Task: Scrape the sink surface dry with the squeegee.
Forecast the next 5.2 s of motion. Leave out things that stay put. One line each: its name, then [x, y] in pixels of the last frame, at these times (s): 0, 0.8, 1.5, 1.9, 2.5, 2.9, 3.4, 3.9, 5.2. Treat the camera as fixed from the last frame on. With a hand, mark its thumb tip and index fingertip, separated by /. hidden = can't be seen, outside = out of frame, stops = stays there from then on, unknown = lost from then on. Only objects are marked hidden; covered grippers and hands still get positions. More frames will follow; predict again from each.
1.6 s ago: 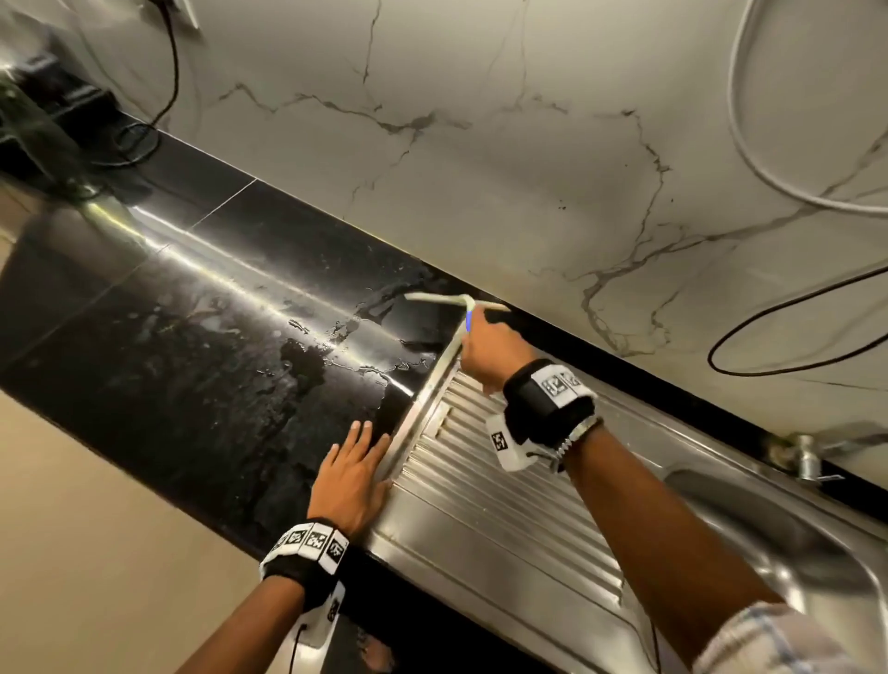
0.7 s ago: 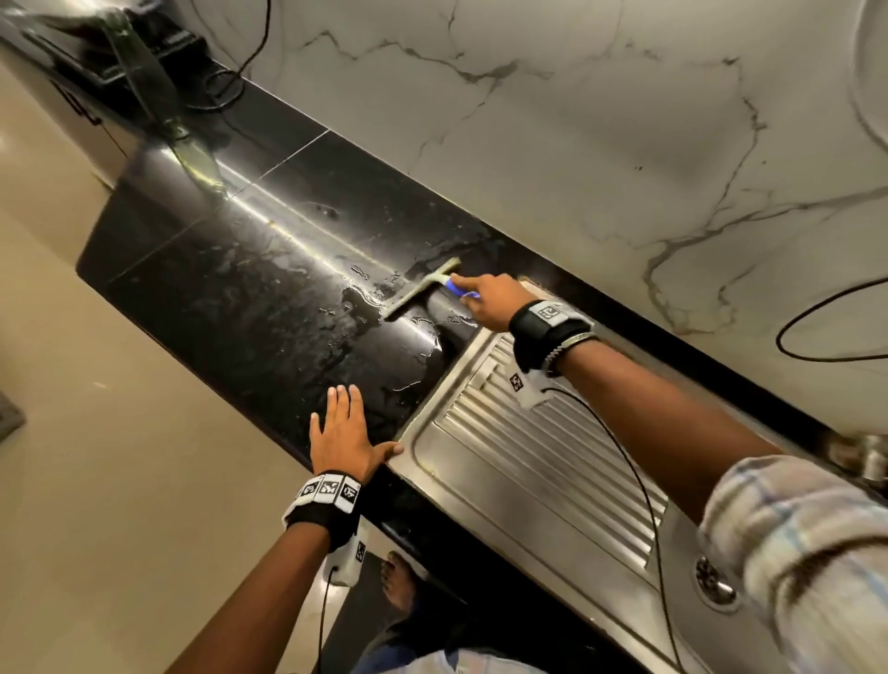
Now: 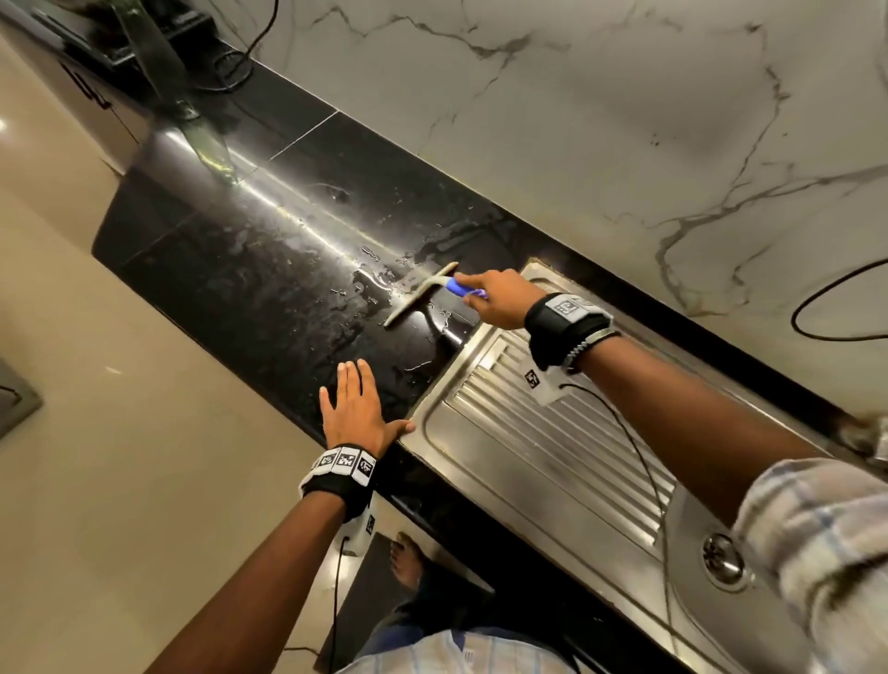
white squeegee with blue handle: [448, 283] [509, 337] [490, 383] [433, 462] [711, 443] [725, 393] [695, 467] [653, 572] [582, 536]
left hand: [417, 422]/[357, 360] [391, 427]/[326, 385] [328, 461]/[312, 407] [347, 510]/[332, 444] [466, 505]/[456, 437] [453, 502]/[469, 412] [453, 503]/[484, 413] [451, 508]/[487, 412] [451, 505]/[471, 427]
right hand: [468, 296]/[457, 278] [519, 332]/[518, 329] [522, 392]/[509, 385] [466, 473]/[439, 451] [728, 471]/[713, 446] [716, 413]/[725, 390] [688, 493]/[708, 460] [645, 614]/[663, 562] [562, 564]/[598, 522]

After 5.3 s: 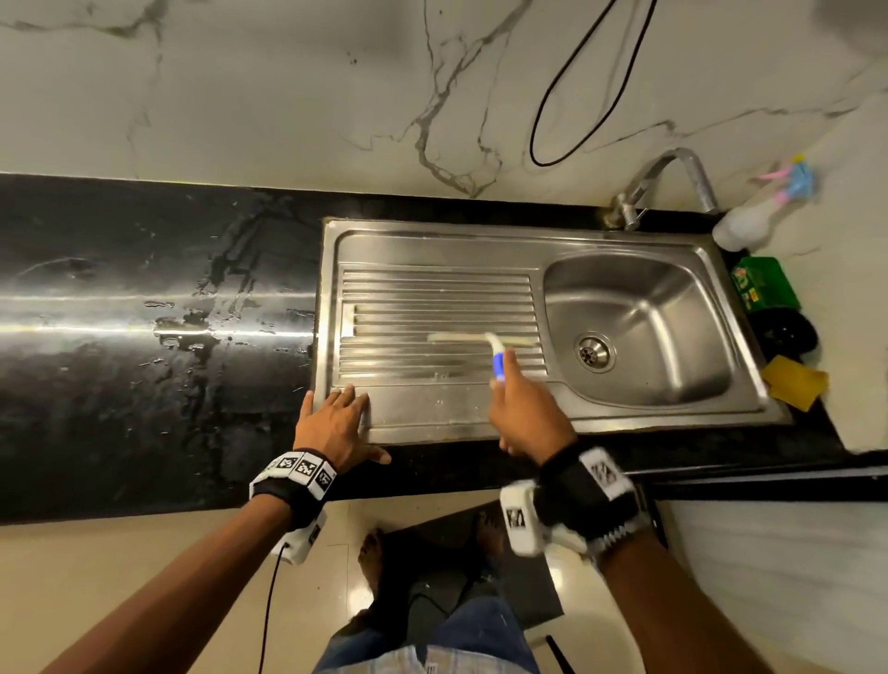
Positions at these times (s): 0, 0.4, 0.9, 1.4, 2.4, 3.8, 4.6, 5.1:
white squeegee with blue handle: [498, 357] [442, 249] [432, 348] [423, 317] [399, 384] [592, 316] [529, 352] [595, 277]
left hand: [393, 458]/[368, 395] [366, 465]/[324, 382] [367, 466]/[319, 380] [366, 466]/[308, 384] [363, 464]/[299, 397] [454, 459]/[375, 436] [458, 457]/[380, 437] [457, 458]/[386, 411]
right hand: [495, 387]/[503, 347] [442, 278]/[443, 232] [435, 390]/[436, 335] [427, 345]/[430, 298] [396, 444]/[398, 371] [631, 308]/[590, 310] [562, 351]/[531, 344] [623, 291]/[601, 265]

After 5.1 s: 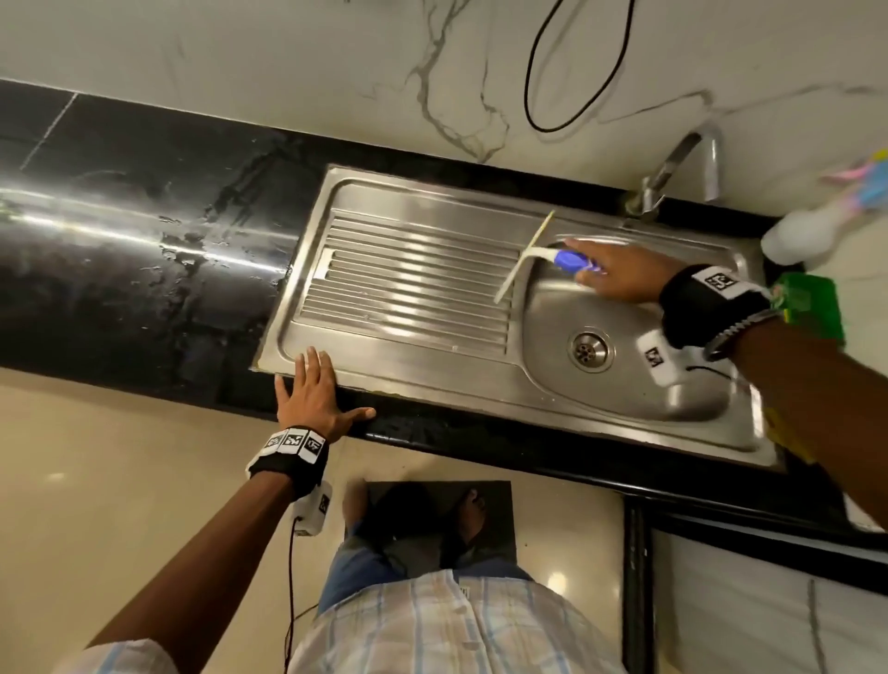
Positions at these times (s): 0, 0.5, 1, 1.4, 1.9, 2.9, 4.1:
white squeegee with blue handle: [556, 257] [443, 189] [481, 211] [484, 279] [458, 376] [418, 308] [370, 244]
left hand: [375, 409]/[323, 351] [310, 403]/[276, 328] [303, 406]/[277, 326] [302, 407]/[275, 327] [299, 411]/[275, 329] [284, 408]/[277, 326] [281, 409]/[275, 326]
right hand: [581, 276]/[569, 246] [434, 210]/[452, 181] [478, 233]/[482, 204] [484, 299]/[489, 272] [458, 404]/[466, 374] [409, 331]/[428, 295] [361, 278]/[374, 228]

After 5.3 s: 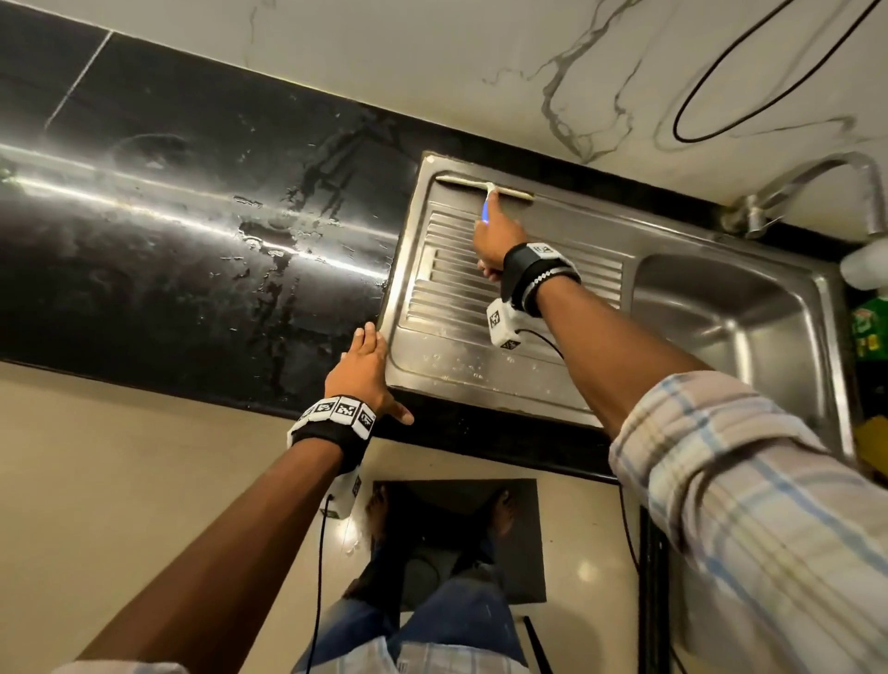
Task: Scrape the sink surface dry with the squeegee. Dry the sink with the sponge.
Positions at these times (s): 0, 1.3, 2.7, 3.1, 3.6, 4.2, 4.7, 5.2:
white squeegee with blue handle: [487, 204] [502, 340] [530, 330] [778, 371] [643, 309] [313, 268] [299, 279] hidden
left hand: [411, 425]/[377, 330] [447, 419]/[397, 379] [523, 434]/[448, 402] [523, 433]/[465, 402] [647, 325]/[614, 345] [322, 304]/[301, 297] [397, 288]/[368, 257] [724, 385]/[717, 354]
right hand: [487, 231]/[497, 186] [510, 363]/[501, 320] [538, 348]/[518, 324] [794, 367]/[761, 353] [658, 333]/[643, 298] [477, 335]/[466, 324] [539, 320]/[527, 315] [730, 392]/[720, 379]

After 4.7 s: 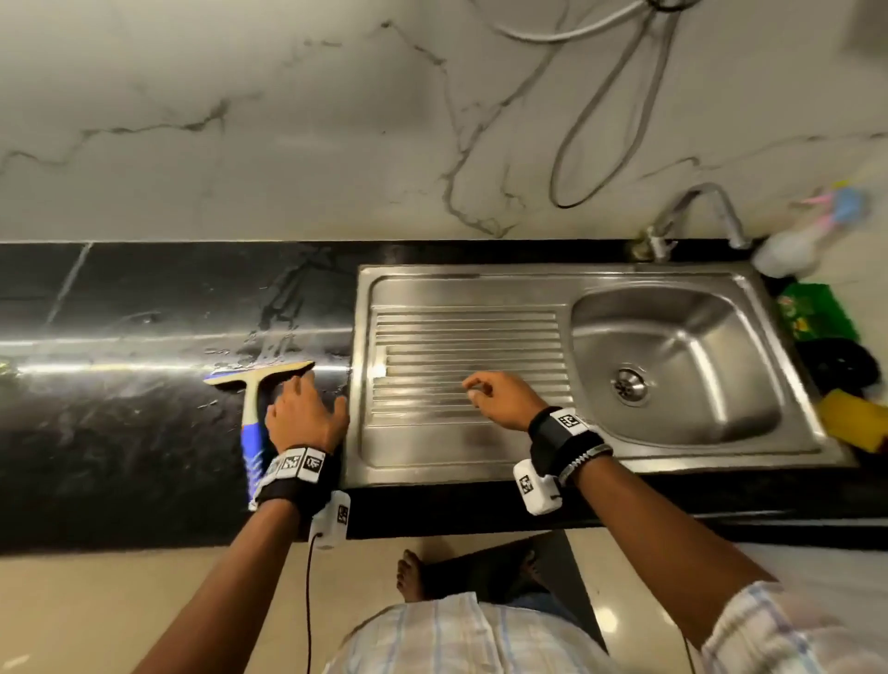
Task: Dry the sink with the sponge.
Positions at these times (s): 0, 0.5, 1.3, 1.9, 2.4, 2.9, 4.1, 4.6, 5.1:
yellow sponge: [853, 420] [853, 420] [861, 403] [773, 379] [705, 352] [735, 271] [671, 270] [703, 275] [576, 267]
left hand: [341, 402]/[311, 382] [654, 407]/[641, 379] [835, 462]/[829, 415] [764, 378]/[740, 349] [686, 351]/[673, 352] [580, 355]/[565, 297] [576, 368]/[557, 302] [575, 370]/[560, 306] [519, 361]/[494, 317]
right hand: [471, 395]/[461, 393] [664, 411]/[654, 400] [868, 416]/outside [774, 396]/[771, 380] [698, 351]/[692, 341] [732, 274]/[723, 277] [658, 289]/[659, 267] [687, 285]/[695, 266] [561, 289]/[565, 261]

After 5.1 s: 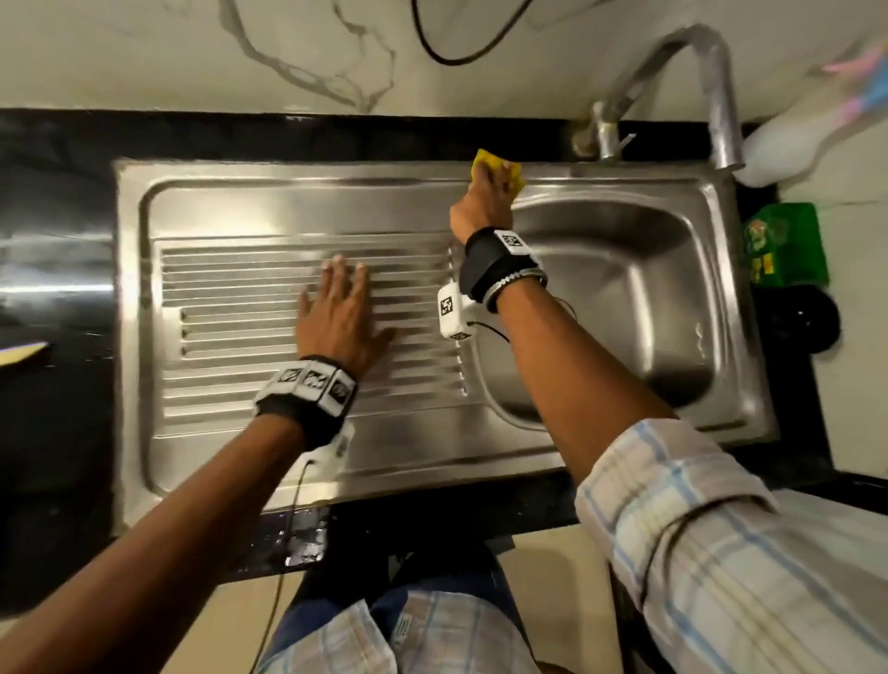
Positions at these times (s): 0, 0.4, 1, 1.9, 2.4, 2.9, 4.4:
yellow sponge: [497, 172] [285, 174] [156, 209] [129, 180] [124, 295] [124, 429] [136, 462]
left hand: [396, 332]/[359, 262] [229, 380]/[153, 308] [206, 380]/[136, 328] [191, 388]/[157, 347] [120, 440]/[117, 406] [74, 519]/[37, 460] [193, 522]/[150, 500]
right hand: [473, 208]/[483, 160] [263, 211]/[264, 162] [179, 265]/[135, 207] [164, 234]/[126, 190] [145, 356]/[115, 299] [150, 478]/[118, 448] [175, 472]/[150, 456]

